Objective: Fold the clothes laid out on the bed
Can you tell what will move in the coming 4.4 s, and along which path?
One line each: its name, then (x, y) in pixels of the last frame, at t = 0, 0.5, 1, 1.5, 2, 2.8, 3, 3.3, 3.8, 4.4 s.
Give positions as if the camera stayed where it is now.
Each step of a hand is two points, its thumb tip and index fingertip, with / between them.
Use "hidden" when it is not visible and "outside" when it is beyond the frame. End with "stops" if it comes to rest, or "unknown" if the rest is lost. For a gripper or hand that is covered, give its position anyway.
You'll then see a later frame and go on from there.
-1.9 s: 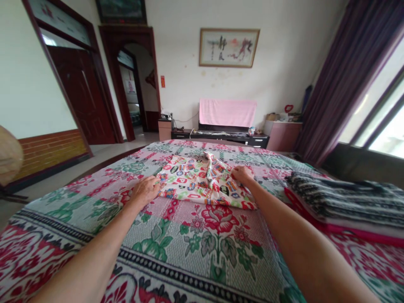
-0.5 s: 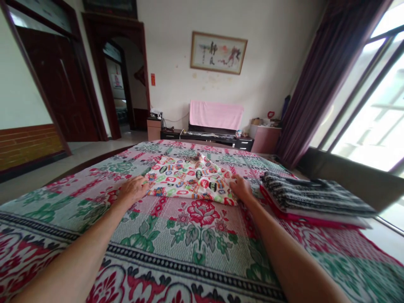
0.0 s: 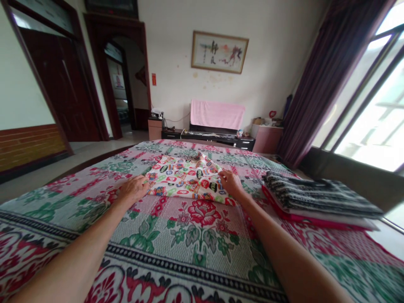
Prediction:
left hand: (147, 182)/(149, 182) (146, 183)/(150, 181) (146, 183)/(149, 182) (146, 182)/(149, 182) (146, 182)/(149, 181) (147, 182)/(148, 179) (146, 181)/(149, 178) (143, 194)/(151, 190) (143, 187)/(151, 186) (136, 192)/(141, 195)
right hand: (222, 177)/(218, 175) (207, 180)/(204, 180) (208, 181)/(206, 178) (211, 174)/(212, 165) (202, 180)/(202, 174) (211, 179)/(208, 178) (211, 185)/(208, 184) (219, 206)/(216, 197) (225, 195)/(217, 193) (232, 202)/(225, 208)

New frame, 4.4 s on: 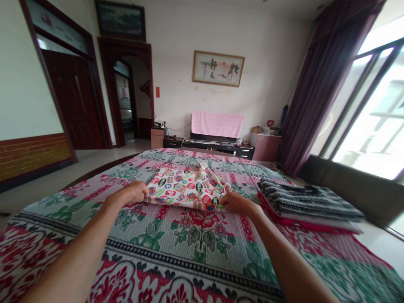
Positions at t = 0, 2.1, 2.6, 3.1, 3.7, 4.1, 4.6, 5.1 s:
colorful cartoon-print shirt: (187, 188) (191, 197) (188, 198) (190, 196) (191, 201) (193, 201) (190, 194) (191, 201)
left hand: (143, 198)/(146, 201) (156, 187)/(157, 185) (156, 187)/(157, 185) (157, 187)/(157, 187) (156, 185)/(158, 182) unknown
right hand: (229, 207)/(223, 213) (225, 181)/(226, 184) (213, 175)/(214, 173) (210, 172)/(210, 173) (216, 185)/(207, 177) (212, 192)/(204, 187) (219, 168)/(218, 167) (218, 184)/(216, 185)

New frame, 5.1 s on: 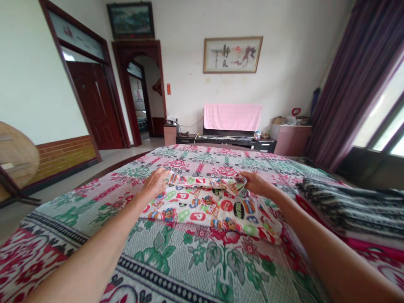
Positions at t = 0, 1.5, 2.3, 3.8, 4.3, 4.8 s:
left hand: (163, 181)/(170, 176) (159, 179)/(156, 186) (167, 177)/(166, 177) unknown
right hand: (240, 185)/(238, 186) (237, 185)/(232, 187) (224, 195)/(221, 194) (231, 182)/(227, 185) unknown

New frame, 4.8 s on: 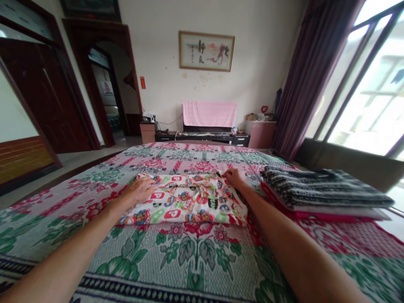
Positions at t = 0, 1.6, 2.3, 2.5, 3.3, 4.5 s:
right hand: (226, 174)/(223, 176) (224, 175)/(224, 180) (224, 173)/(219, 174) (229, 177)/(222, 177) (229, 176)/(223, 171) (218, 195)/(213, 181)

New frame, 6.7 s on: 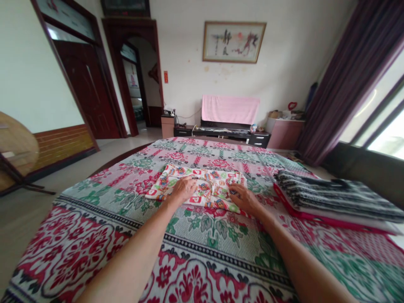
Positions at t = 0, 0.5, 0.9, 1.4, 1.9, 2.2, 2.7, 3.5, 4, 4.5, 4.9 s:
colorful cartoon-print shirt: (201, 189) (201, 188) (201, 188) (200, 189) (205, 189) (208, 189) (213, 189) stops
left hand: (194, 185)/(196, 188) (163, 179)/(158, 182) (162, 179)/(157, 183) (160, 183)/(154, 188) (164, 183)/(168, 181) (175, 184)/(178, 179) (184, 186)/(187, 181) (202, 189)/(206, 185) (198, 184)/(202, 181) (190, 184)/(184, 192) (190, 184)/(184, 191)
right hand: (231, 195)/(227, 191) (231, 194)/(228, 192) (232, 194)/(228, 192) (197, 178)/(190, 174) (172, 167)/(170, 168) (173, 167)/(175, 168) (186, 171)/(186, 169) (205, 173)/(203, 170) (211, 176)/(209, 173) (210, 174)/(206, 171) (212, 177)/(208, 175)

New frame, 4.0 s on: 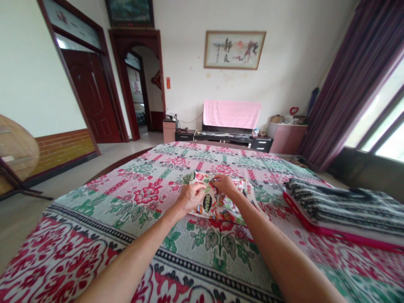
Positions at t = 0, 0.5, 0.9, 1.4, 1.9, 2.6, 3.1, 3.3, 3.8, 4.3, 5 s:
colorful cartoon-print shirt: (221, 197) (220, 197) (218, 198) (219, 199) (220, 198) (217, 200) (220, 199) (223, 200) (240, 202) stops
left hand: (201, 193)/(205, 189) (192, 193)/(186, 201) (192, 192)/(185, 200) (194, 194)/(184, 201) (193, 199)/(180, 203) (189, 209)/(179, 211) (186, 209)/(181, 210) (186, 209)/(180, 209) (233, 188)/(231, 191) (252, 209)/(249, 215) (238, 194)/(239, 189)
right hand: (214, 183)/(212, 180) (213, 181)/(209, 178) (215, 184)/(211, 182) (261, 194)/(257, 193) (250, 196)/(251, 192) (233, 189)/(227, 185) unknown

